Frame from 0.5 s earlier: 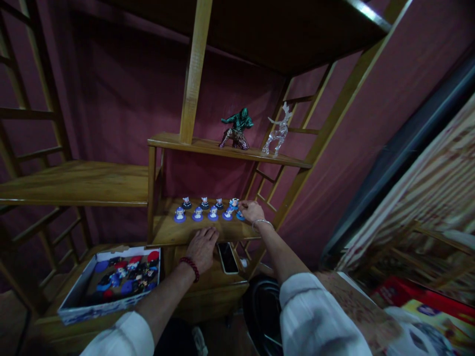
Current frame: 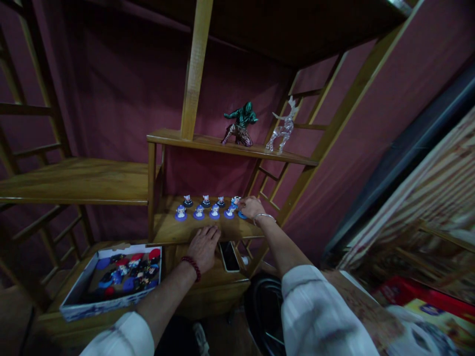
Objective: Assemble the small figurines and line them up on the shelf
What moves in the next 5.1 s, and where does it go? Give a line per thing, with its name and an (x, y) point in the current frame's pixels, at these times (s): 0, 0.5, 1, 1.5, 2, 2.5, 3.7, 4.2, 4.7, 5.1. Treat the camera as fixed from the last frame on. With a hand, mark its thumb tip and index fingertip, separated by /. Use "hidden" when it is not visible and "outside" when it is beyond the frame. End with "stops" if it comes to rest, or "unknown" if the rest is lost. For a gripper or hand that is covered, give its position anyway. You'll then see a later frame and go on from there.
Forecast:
left hand: (211, 252)/(222, 233) (211, 253)/(222, 233) (211, 253)/(222, 233) (210, 260)/(220, 234) (204, 262)/(214, 239) (204, 268)/(212, 239) (203, 274)/(211, 242) (191, 290)/(207, 252) (164, 302)/(178, 271) (164, 303)/(181, 280)
right hand: (240, 206)/(238, 206) (245, 205)/(237, 201) (243, 207)/(239, 200) (237, 220)/(235, 210) (227, 222)/(224, 214) (220, 220)/(219, 211) (221, 234)/(215, 226) (210, 252)/(202, 244) (180, 274)/(170, 269) (185, 274)/(180, 266)

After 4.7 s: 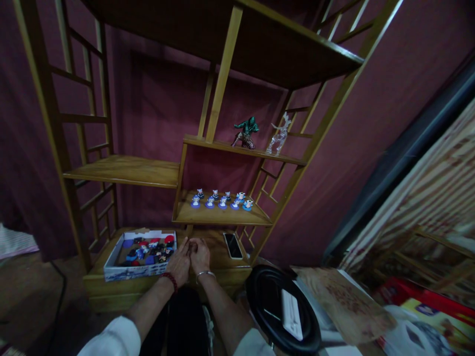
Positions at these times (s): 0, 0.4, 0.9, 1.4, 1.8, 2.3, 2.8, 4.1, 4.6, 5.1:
left hand: (185, 265)/(194, 245) (185, 266)/(197, 252) (221, 234)/(228, 223) (220, 228)/(220, 216) stops
right hand: (196, 246)/(189, 242) (201, 246)/(197, 240) (246, 219)/(243, 215) (249, 210)/(259, 203) (245, 208)/(253, 199) (245, 206)/(250, 200) (245, 207)/(250, 200) (247, 201)/(254, 197) (246, 192)/(249, 187) (239, 197)/(240, 192)

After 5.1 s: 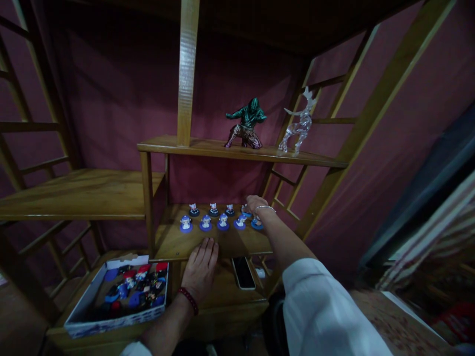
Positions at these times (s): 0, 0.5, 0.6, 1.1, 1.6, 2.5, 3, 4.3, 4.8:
left hand: (212, 266)/(217, 245) (213, 265)/(216, 245) (213, 265)/(216, 245) (213, 265)/(217, 245) (213, 266)/(217, 245) (209, 273)/(216, 248) (203, 289)/(215, 257) (124, 317)/(128, 315) (124, 306)/(129, 302)

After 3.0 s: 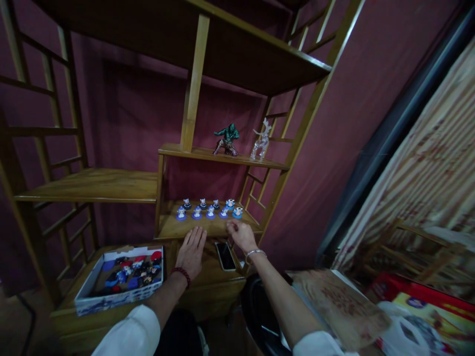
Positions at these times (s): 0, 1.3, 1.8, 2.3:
left hand: (197, 256)/(206, 233) (131, 287)/(132, 289) (128, 283)/(130, 282) unknown
right hand: (230, 226)/(228, 224) (147, 280)/(140, 278) (143, 278)/(139, 278) (141, 281)/(138, 285)

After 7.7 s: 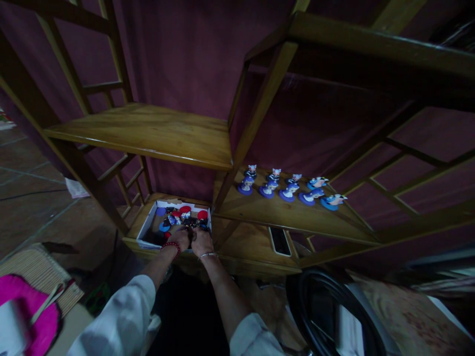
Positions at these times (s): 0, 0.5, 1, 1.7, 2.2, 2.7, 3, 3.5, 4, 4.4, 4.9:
left hand: (189, 237)/(190, 240) (188, 237)/(188, 238) (182, 232)/(187, 234) (181, 230)/(188, 226) (186, 232)/(191, 229) (182, 226)/(185, 226) (180, 227)/(183, 224) (181, 227)/(182, 227) (185, 228)/(182, 224) (184, 228)/(180, 225) (180, 230)/(181, 225)
right hand: (195, 235)/(191, 232) (195, 237)/(190, 232) (194, 239)/(190, 234) (189, 241)/(186, 241) (190, 240)/(188, 240) (190, 240)/(189, 241) (192, 238)/(192, 232) (192, 238)/(193, 229) (189, 241)/(187, 240) (187, 242)/(185, 241) (190, 241)/(187, 233)

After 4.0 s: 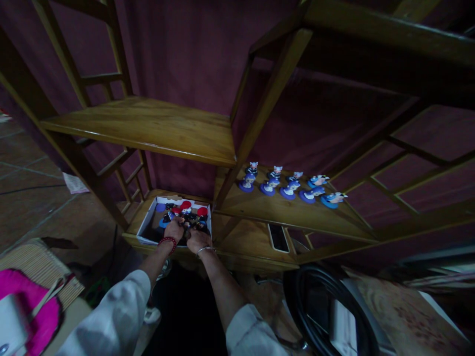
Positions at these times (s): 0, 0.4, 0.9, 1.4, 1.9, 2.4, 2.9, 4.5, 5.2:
right hand: (189, 237)/(187, 236) (188, 238)/(186, 238) (190, 237)/(187, 229) (192, 237)/(188, 227) (194, 233)/(190, 224) (194, 234)/(191, 223) (194, 237)/(192, 222) (191, 236)/(190, 225) (193, 239)/(190, 230)

